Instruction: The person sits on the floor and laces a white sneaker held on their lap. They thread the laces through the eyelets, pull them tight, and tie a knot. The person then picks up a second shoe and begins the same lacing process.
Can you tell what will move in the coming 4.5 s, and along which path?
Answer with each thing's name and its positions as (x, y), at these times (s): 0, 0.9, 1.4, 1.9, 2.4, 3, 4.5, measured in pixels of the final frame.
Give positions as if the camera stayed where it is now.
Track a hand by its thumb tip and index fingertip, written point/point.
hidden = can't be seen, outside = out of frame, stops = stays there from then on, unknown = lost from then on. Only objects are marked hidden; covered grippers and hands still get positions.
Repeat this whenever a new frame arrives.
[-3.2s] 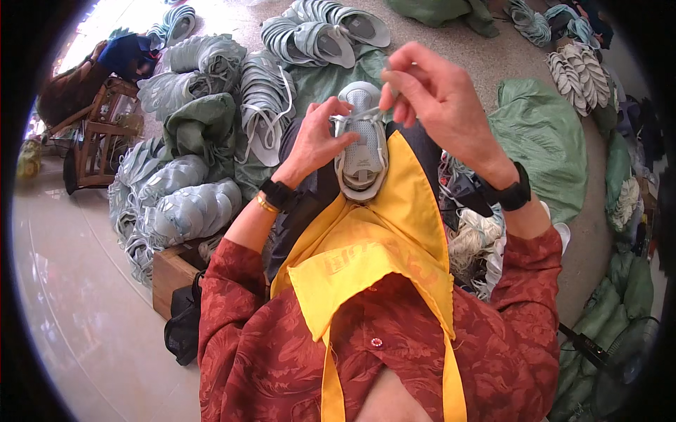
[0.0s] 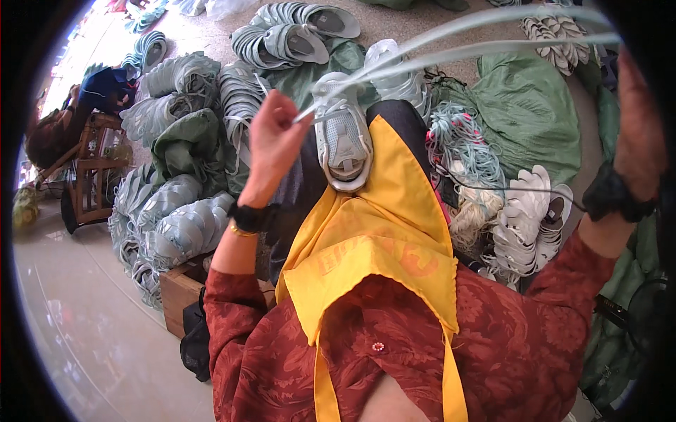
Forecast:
pale flat shoelace: (343, 89) (333, 122) stops
left hand: (312, 113)/(296, 116) (250, 152)/(245, 154) (315, 114)/(311, 113) (323, 115)/(318, 121) (325, 120)/(317, 121) (324, 121)/(320, 120) (321, 132)/(311, 130)

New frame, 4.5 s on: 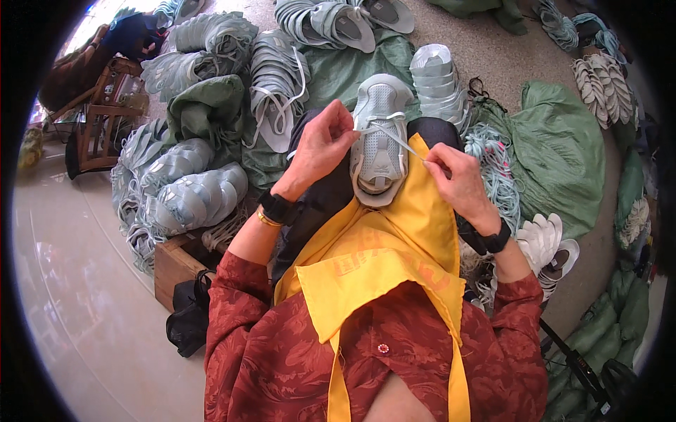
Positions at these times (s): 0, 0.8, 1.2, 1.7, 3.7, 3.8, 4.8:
left hand: (357, 134)/(348, 129) (335, 145)/(326, 145) (342, 140)/(329, 142) (340, 132)/(328, 130) (152, 153)/(150, 155) (147, 156)/(145, 158) (118, 168)/(117, 168)
right hand: (431, 163)/(436, 161) (399, 138)/(406, 133) (386, 111)/(391, 106) (400, 117)/(402, 112) (551, 208)/(550, 204) (553, 208)/(551, 204) (545, 209)/(543, 209)

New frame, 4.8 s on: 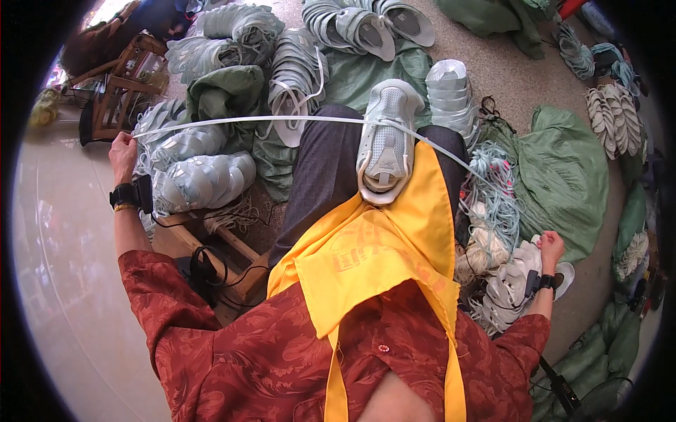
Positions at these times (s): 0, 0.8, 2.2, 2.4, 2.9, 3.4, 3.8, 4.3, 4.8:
left hand: (132, 139)/(131, 139) (310, 156)/(303, 159) (361, 124)/(356, 124) (363, 116)/(357, 118) (368, 123)/(359, 124) (369, 123)/(356, 122) (370, 125)/(361, 119) (376, 132)/(367, 123) (372, 133)/(369, 121)
right hand: (545, 232)/(543, 232) (466, 180)/(461, 177) (413, 131)/(414, 124) (414, 131)/(415, 125) (414, 131)/(415, 126) (415, 132)/(422, 127) (409, 135)/(413, 129) (414, 140)/(411, 136) (384, 138)/(386, 131)

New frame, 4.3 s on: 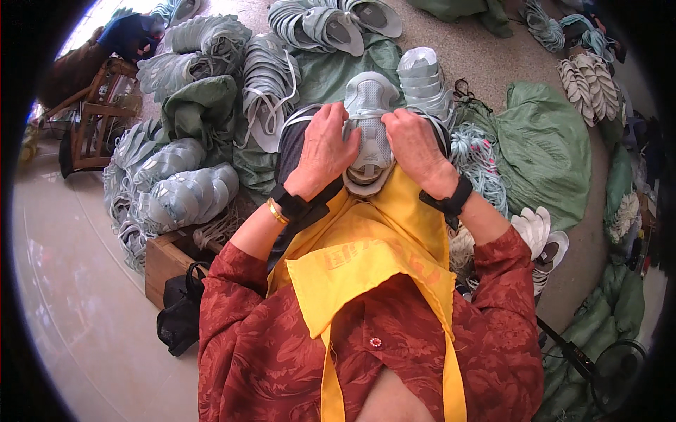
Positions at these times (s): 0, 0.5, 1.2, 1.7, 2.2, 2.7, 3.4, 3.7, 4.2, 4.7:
pale grey mesh sneaker upper: (369, 134) (365, 137) (370, 134) (374, 137) (380, 149) (382, 136) (373, 135) (369, 135) stops
pale flat shoelace: (369, 114) (361, 119) (368, 112) (395, 114) (404, 110) (405, 122) (379, 124) (369, 124) stops
left hand: (354, 126)/(344, 118) (350, 127)/(345, 116) (341, 123)/(338, 115) (352, 117)/(346, 114) (379, 131)/(371, 124) (373, 151)/(388, 135) (347, 121)/(345, 132) (172, 119)/(179, 141) (293, 118)/(285, 112) (345, 128)/(337, 131)
right hand: (392, 129)/(389, 126) (363, 130)/(364, 124) (420, 93)/(419, 105) (479, 79)/(462, 84) (476, 99)/(459, 101) (516, 106)/(502, 109) (478, 133)/(476, 140) (519, 172)/(518, 174) (445, 151)/(443, 145) (397, 139)/(397, 138)

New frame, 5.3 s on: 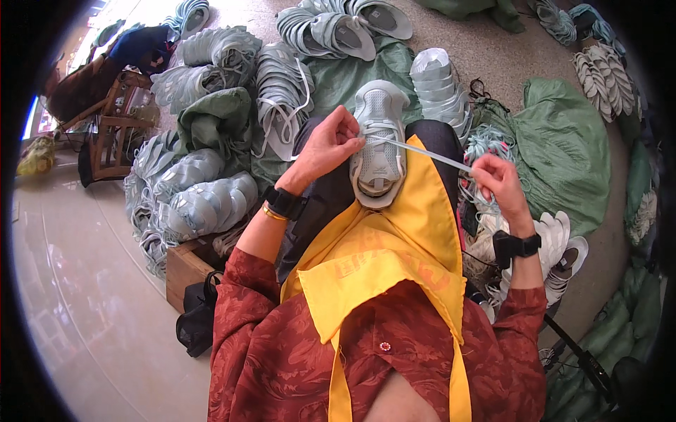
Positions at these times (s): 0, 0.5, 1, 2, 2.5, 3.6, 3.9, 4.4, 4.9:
left hand: (364, 139)/(355, 132) (346, 150)/(332, 151) (352, 156)/(340, 152) (350, 152)/(344, 148) (343, 148)/(338, 145) (156, 169)/(153, 173) (147, 176)/(146, 180) (143, 142)/(142, 144) (330, 172)/(326, 172)
right hand: (465, 171)/(467, 176) (464, 166)/(466, 171) (403, 152)/(409, 141) (413, 160)/(412, 158) (423, 158)/(419, 156) (547, 196)/(546, 192) (548, 197)/(546, 194) (551, 157)/(545, 154) (412, 151)/(412, 147)

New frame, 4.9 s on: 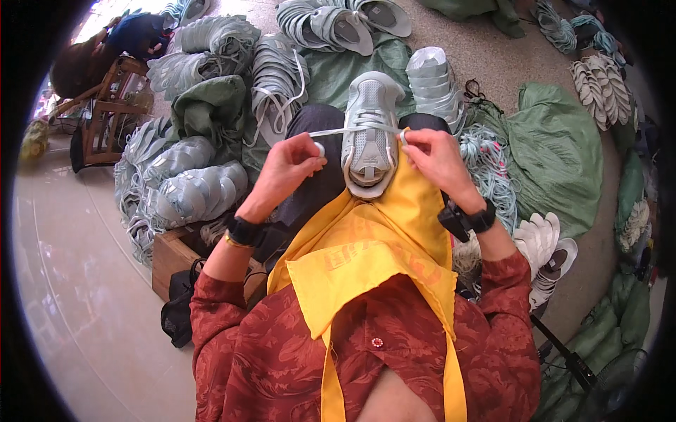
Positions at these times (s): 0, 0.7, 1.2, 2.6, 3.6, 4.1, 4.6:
pale grey mesh sneaker upper: (371, 136) (372, 136) (377, 137) stops
pale flat shoelace: (371, 124) (370, 124) (372, 124) (370, 123) (373, 122) (373, 118) (356, 124)
left hand: (322, 161)/(318, 161) (338, 133)/(333, 135) (342, 126)/(337, 128) (348, 131)/(340, 123) (355, 142)/(349, 127) (354, 135)/(351, 123) (355, 133)/(350, 125)
right hand: (405, 144)/(405, 140) (396, 133)/(396, 123) (395, 132)/(401, 130) (398, 135)/(398, 129) (400, 136)/(400, 132) (394, 125)/(397, 122) (360, 130)/(363, 126)

